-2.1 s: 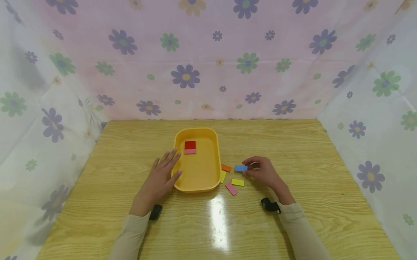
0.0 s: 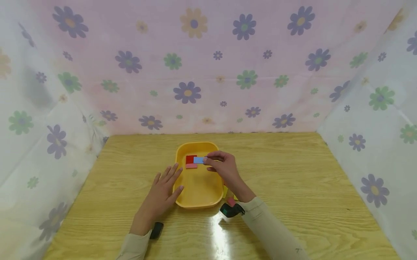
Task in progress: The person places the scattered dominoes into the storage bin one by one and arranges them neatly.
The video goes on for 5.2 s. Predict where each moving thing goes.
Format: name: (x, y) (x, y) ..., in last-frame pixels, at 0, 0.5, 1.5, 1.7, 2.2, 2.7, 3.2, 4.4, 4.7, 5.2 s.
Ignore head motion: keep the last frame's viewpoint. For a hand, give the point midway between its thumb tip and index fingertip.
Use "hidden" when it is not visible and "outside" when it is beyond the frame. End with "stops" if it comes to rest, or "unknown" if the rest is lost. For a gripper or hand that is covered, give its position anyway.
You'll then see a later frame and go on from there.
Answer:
blue domino: (200, 160) (193, 158) (192, 171) stops
right hand: (201, 158) (192, 156) (192, 169) (192, 169) (191, 168) (191, 169) (194, 154) (240, 176) (242, 186) (239, 196)

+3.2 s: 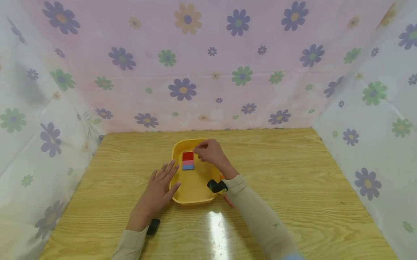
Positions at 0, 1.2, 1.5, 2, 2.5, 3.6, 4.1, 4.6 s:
right hand: (190, 151) (236, 173) (238, 182) (235, 192) (233, 195) (236, 196) (235, 195) (232, 191)

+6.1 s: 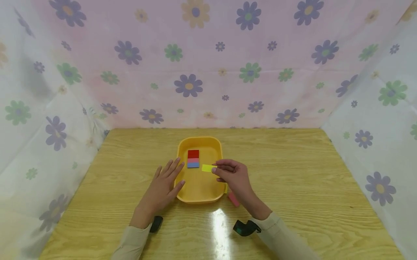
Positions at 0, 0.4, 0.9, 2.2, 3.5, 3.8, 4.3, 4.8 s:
yellow domino: (209, 168) (200, 151) (194, 154) (193, 170) stops
right hand: (210, 167) (200, 150) (191, 152) (194, 167) (215, 151) (227, 160) (230, 183) (229, 199)

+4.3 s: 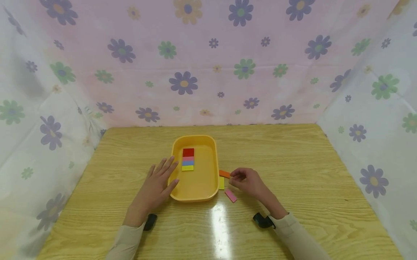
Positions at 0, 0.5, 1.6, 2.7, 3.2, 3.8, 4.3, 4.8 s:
pink domino: (231, 196) (230, 195) (232, 191) (230, 183) (222, 168) (202, 149) (192, 139) (187, 160)
right hand: (226, 180) (226, 195) (229, 193) (228, 183) (222, 167) (203, 148) (190, 138) (188, 164)

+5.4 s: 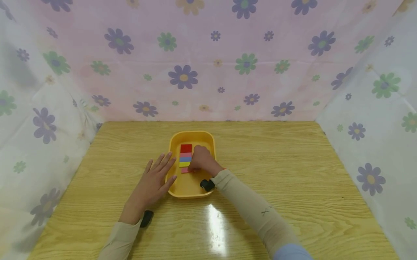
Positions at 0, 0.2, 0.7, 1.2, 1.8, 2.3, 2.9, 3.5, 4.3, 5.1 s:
right hand: (188, 167) (187, 167) (186, 167) (185, 142) (218, 148) (221, 162) (220, 172) (223, 171) (225, 166) (216, 165)

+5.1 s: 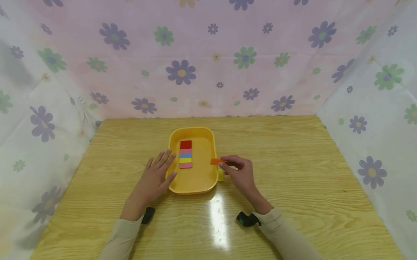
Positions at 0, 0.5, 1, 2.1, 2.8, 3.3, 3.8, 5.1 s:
orange domino: (217, 162) (201, 165) (188, 165) (187, 172) stops
right hand: (215, 162) (201, 162) (188, 159) (188, 164) (186, 165) (186, 164) (187, 153) (216, 176)

